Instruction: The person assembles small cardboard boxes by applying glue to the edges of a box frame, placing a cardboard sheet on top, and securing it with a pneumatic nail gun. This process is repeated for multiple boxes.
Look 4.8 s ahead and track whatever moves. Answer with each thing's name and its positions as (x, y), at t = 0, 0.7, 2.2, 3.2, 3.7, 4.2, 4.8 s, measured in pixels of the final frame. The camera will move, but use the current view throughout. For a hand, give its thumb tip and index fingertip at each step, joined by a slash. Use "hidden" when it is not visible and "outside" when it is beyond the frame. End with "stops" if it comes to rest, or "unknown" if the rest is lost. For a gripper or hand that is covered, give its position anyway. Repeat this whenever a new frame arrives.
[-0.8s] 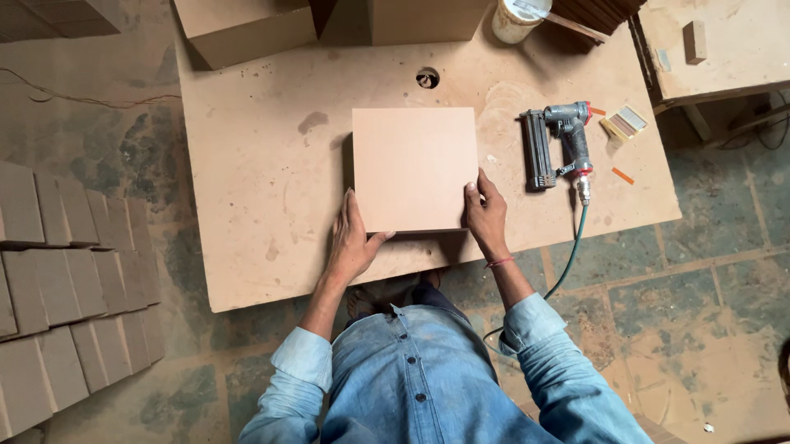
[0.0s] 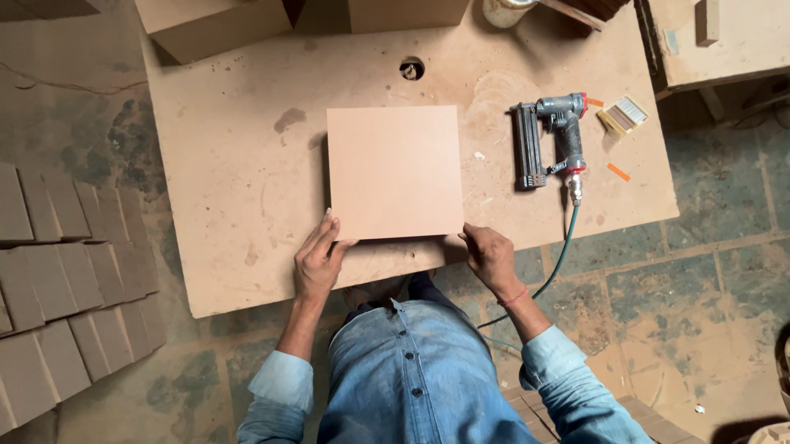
gray and red pneumatic nail gun: (551, 137) (548, 142) (449, 263) (389, 264) (412, 280) (491, 244) (491, 269)
left hand: (352, 235)/(337, 216) (350, 235)/(338, 217) (361, 236)/(353, 214) (350, 232)/(357, 213) (351, 183)/(353, 157) (353, 226)/(353, 187) (356, 243)/(351, 221)
right hand: (457, 232)/(459, 220) (544, 153)/(558, 148) (445, 293)/(457, 286) (389, 298)/(400, 283) (408, 311)/(424, 309) (473, 263)/(484, 261) (479, 297)/(494, 293)

